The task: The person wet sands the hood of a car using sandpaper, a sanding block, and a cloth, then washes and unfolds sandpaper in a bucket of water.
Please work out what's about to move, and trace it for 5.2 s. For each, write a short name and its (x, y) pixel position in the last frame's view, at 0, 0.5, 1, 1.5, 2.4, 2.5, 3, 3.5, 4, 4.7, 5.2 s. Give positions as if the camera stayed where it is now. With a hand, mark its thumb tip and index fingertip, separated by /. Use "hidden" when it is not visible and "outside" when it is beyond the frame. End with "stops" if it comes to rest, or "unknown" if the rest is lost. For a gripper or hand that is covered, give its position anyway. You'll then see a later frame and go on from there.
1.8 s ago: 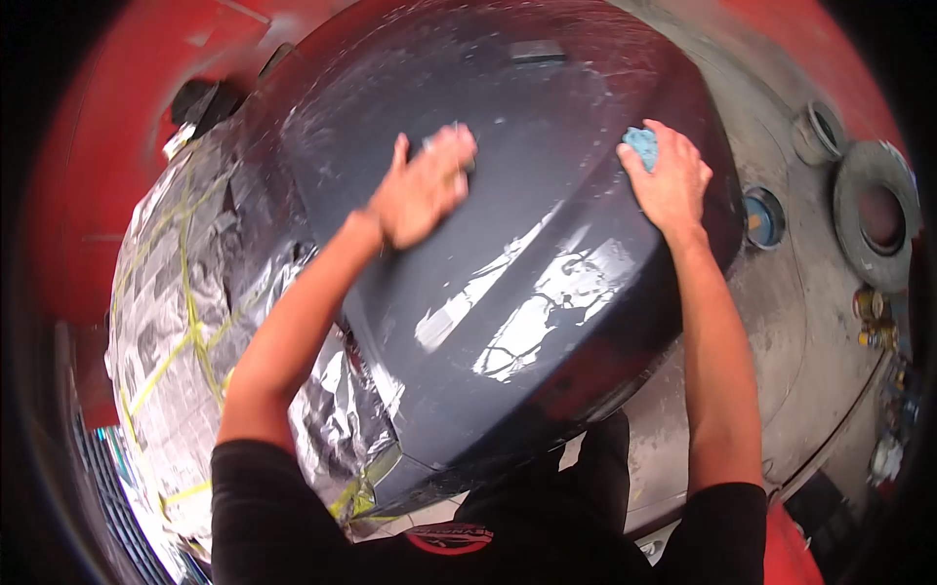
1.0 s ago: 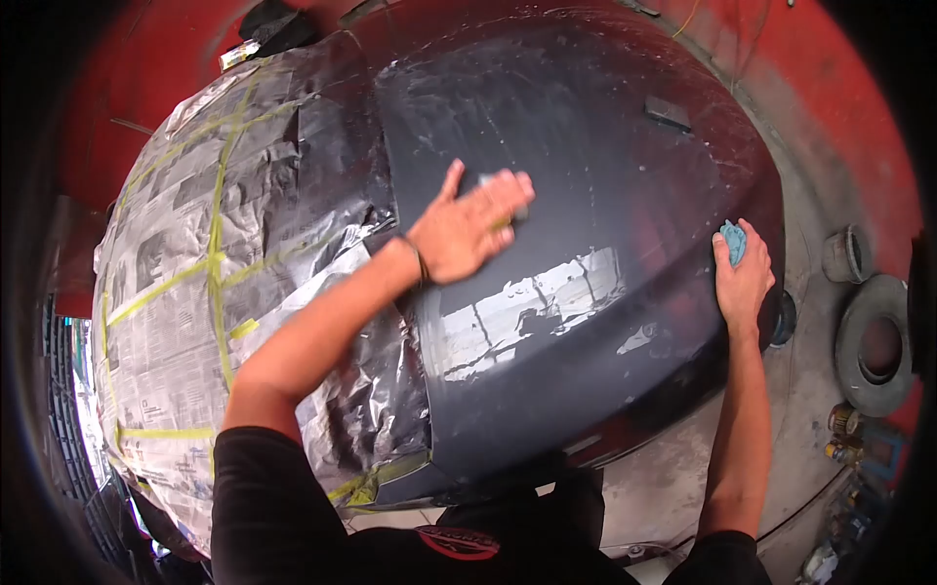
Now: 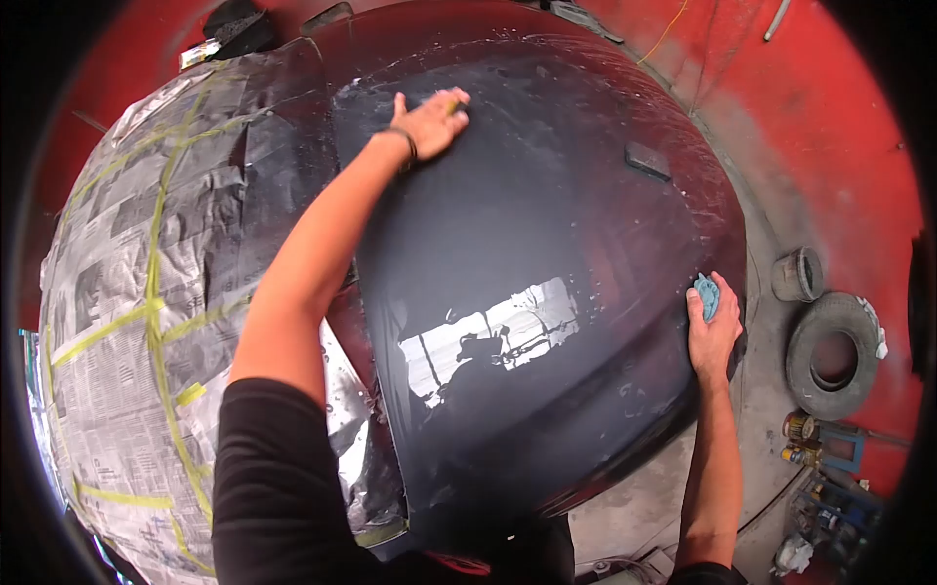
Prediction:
yellow sanding block wrapped in grey sandpaper: (451, 105) (416, 115) (387, 121) (389, 116) (460, 476) (458, 474) (447, 450) (448, 448) (525, 542) (604, 548) (639, 547)
left hand: (464, 116)/(463, 99) (428, 123)/(426, 108) (398, 133)/(385, 111) (398, 121)/(384, 112) (451, 487)/(462, 442) (445, 485)/(456, 439) (431, 467)/(435, 424) (433, 463)/(437, 443) (540, 551)/(525, 546) (637, 557)/(635, 552) (642, 551)/(635, 547)
right hand: (695, 292)/(717, 273) (696, 293)/(717, 275) (696, 293)/(717, 275) (695, 293)/(718, 274) (615, 569)/(616, 566) (620, 573)/(620, 570) (688, 562)/(680, 553) unknown

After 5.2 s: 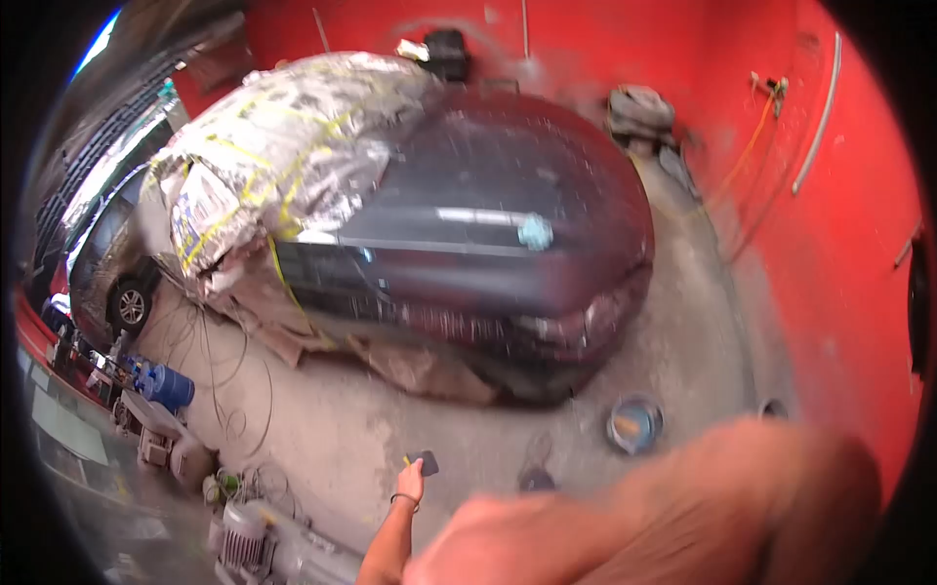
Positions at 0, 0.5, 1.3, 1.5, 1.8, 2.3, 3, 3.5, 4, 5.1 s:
light blue cloth: (534, 231) (534, 231) (534, 231) (534, 231) (534, 231) (534, 231) (534, 231) (534, 231) (534, 231) (503, 117)
yellow sanding block wrapped in grey sandpaper: (423, 464) (512, 486) (699, 499) (676, 463) (650, 436) (656, 350) (646, 280) (560, 202) (601, 223) hidden
black rectangular sanding block: (548, 174) (548, 174) (548, 174) (548, 174) (548, 174) (548, 174) (432, 183) (341, 199) stops
left hand: (421, 461)/(421, 467) outside (700, 512)/(695, 486) (688, 490)/(680, 462) (636, 412)/(636, 392) (587, 204)/(579, 186) (560, 175)/(546, 162) (351, 197)/(338, 185) (513, 215)/(504, 185) (505, 113)/(500, 111)
right hand: (548, 570)/(631, 509) (612, 532)/(613, 535) (716, 506)/(696, 489) (689, 460)/(674, 449) (665, 431)/(657, 423) (670, 343)/(659, 337) (658, 268)/(650, 269) (570, 186)/(561, 191) (614, 209)/(610, 211) (504, 159)/(503, 151)

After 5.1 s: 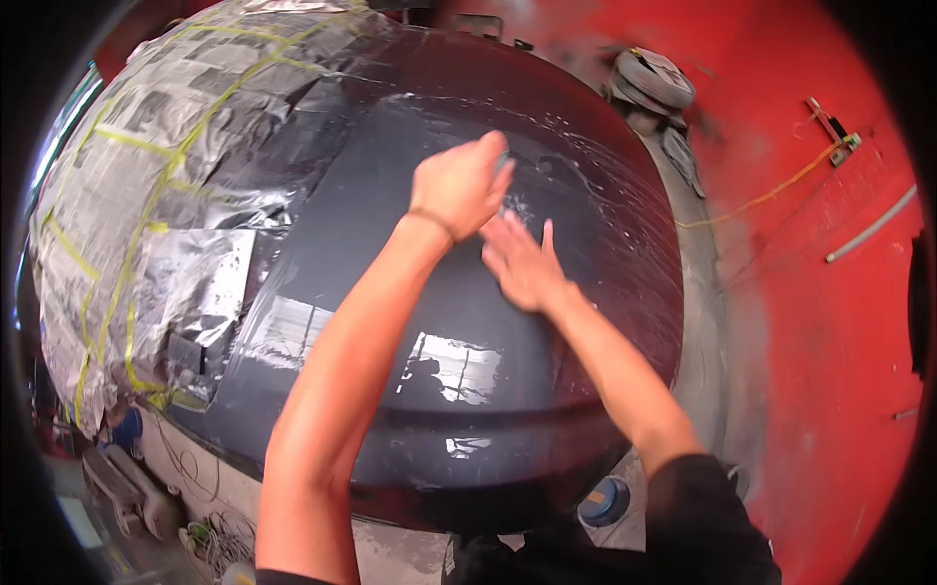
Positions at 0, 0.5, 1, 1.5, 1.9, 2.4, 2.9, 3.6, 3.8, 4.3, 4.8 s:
light blue cloth: (499, 165) (499, 269) hidden hidden hidden hidden hidden hidden hidden hidden hidden
yellow sanding block wrapped in grey sandpaper: hidden hidden hidden hidden hidden hidden hidden (677, 342) (682, 285) (682, 345) (660, 367)
left hand: (510, 165)/(495, 152) (540, 287)/(545, 266) (575, 222)/(577, 206) (576, 221)/(577, 203) (605, 208)/(605, 193) (604, 211)/(606, 194) (603, 212)/(603, 195) (601, 209)/(602, 193) (600, 208)/(601, 192) (608, 235)/(612, 219) (556, 282)/(562, 260)
right hand: (487, 255)/(485, 222) (578, 240)/(582, 218) (609, 195)/(606, 179) (627, 208)/(624, 192) (650, 212)/(647, 200) (668, 236)/(665, 223) (673, 243)/(672, 229) (673, 361)/(673, 338) (677, 300)/(678, 280) (673, 360)/(680, 341) (642, 378)/(658, 360)

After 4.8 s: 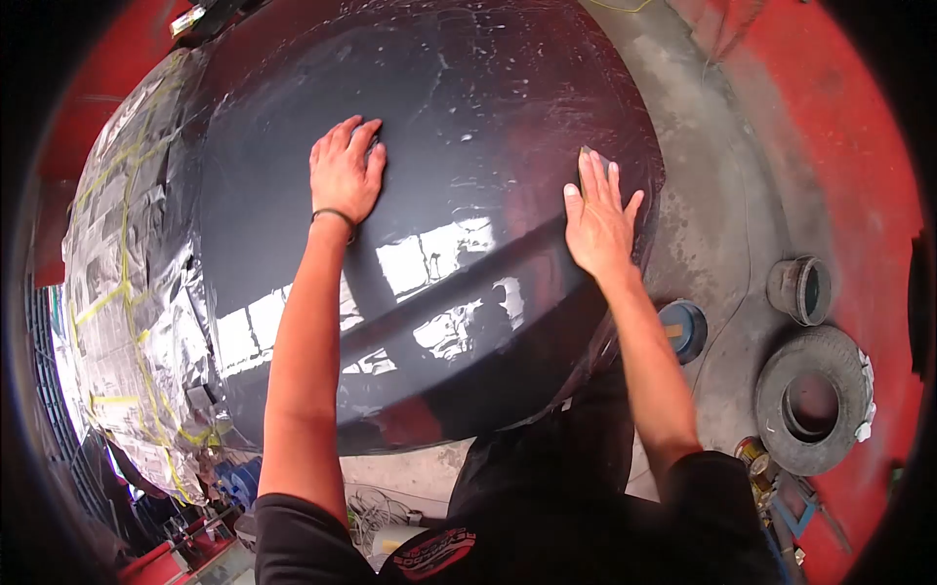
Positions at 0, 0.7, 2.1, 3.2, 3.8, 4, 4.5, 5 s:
yellow sanding block wrapped in grey sandpaper: (593, 165) (459, 222) (443, 109) (483, 55) (509, 23) (534, 53) (567, 49) (592, 47)
left hand: (379, 150)/(376, 125) (377, 147)/(372, 124) (377, 119)/(361, 101) (376, 114)/(367, 97) (377, 114)/(366, 97) (377, 113)/(367, 95) stops
right hand: (572, 190)/(587, 157) (464, 258)/(454, 215) (452, 137)/(434, 111) (498, 79)/(478, 56) (517, 45)/(507, 27) (545, 82)/(529, 53) (570, 72)/(562, 50) (594, 67)/(585, 47)

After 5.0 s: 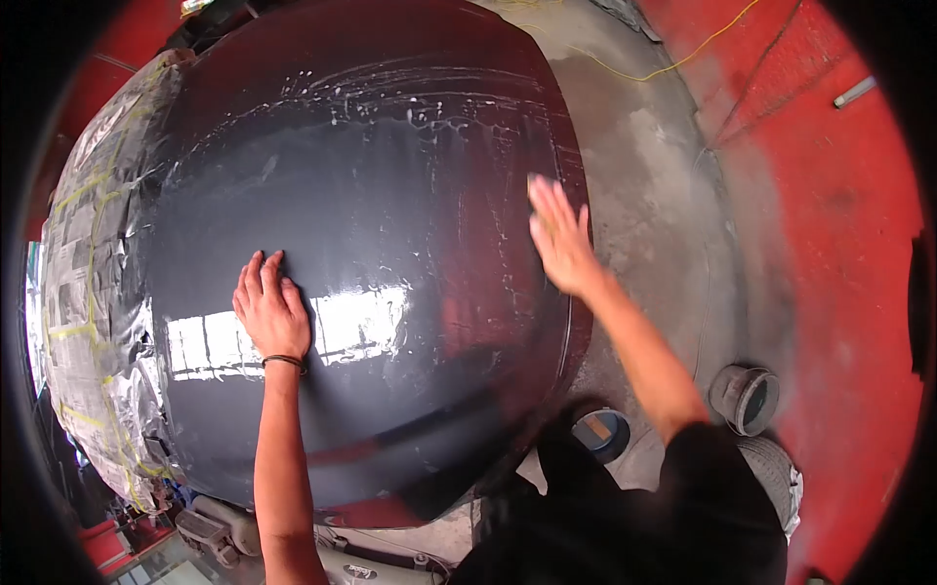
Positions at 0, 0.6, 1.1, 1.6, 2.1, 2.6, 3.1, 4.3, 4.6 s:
light blue cloth: hidden hidden hidden hidden hidden hidden (267, 458) (266, 477) (266, 470)
yellow sanding block wrapped in grey sandpaper: (540, 193) (541, 342) (519, 361) (452, 397) (450, 344) (399, 348) (386, 400) (314, 456) (309, 332)
left hand: (281, 277)/(277, 250) (282, 279)/(276, 253) (284, 281)/(276, 256) (282, 278)/(275, 253) (286, 285)/(281, 273) (322, 286)/(313, 296) (275, 444)/(250, 449) (269, 466)/(263, 460) (273, 444)/(249, 448)
right hand: (533, 225)/(534, 189) (522, 381)/(533, 335) (503, 393)/(512, 354) (439, 432)/(437, 392) (446, 380)/(444, 335) (395, 385)/(388, 339) (410, 427)/(377, 400) (341, 466)/(306, 455) (336, 354)/(307, 324)

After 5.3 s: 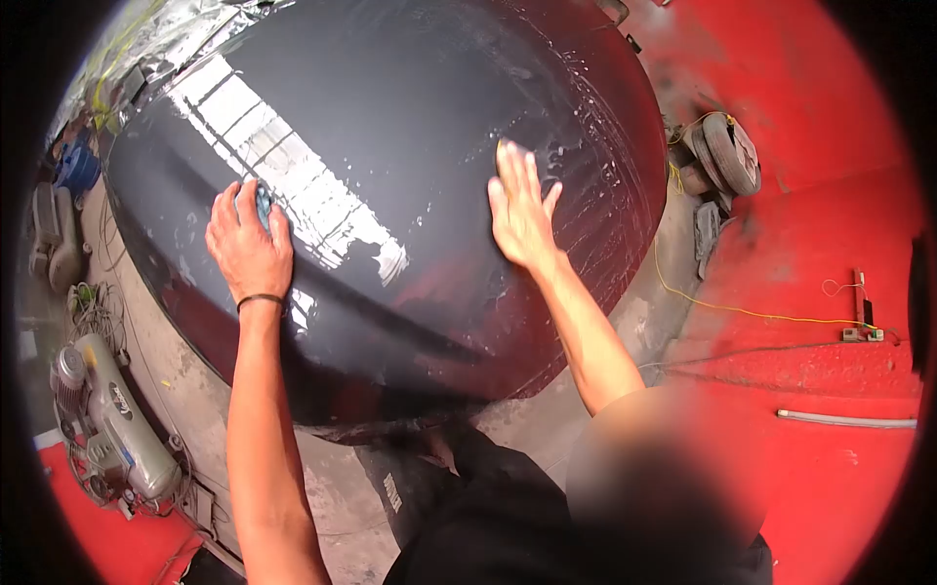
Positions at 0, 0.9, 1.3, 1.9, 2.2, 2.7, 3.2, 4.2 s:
light blue cloth: (262, 206) (251, 223) (251, 223) (261, 219) (393, 176) (534, 98) (485, 75) (486, 77)
yellow sanding block wrapped in grey sandpaper: (511, 156) (498, 231) (529, 199) (523, 270) (538, 228) (561, 144) (571, 95) (602, 151)
left hand: (271, 207)/(251, 178) (485, 375)/(496, 371) (354, 491)/(358, 490) (289, 246)/(256, 201) (397, 186)/(394, 168) (542, 107)/(539, 93) (488, 87)/(502, 66) (490, 87)/(503, 67)
right hand: (496, 184)/(505, 150) (484, 270)/(489, 227) (502, 231)/(523, 194) (495, 295)/(515, 262) (504, 244)/(532, 219) (539, 158)/(558, 141) (557, 94)/(573, 94) (592, 150)/(605, 150)

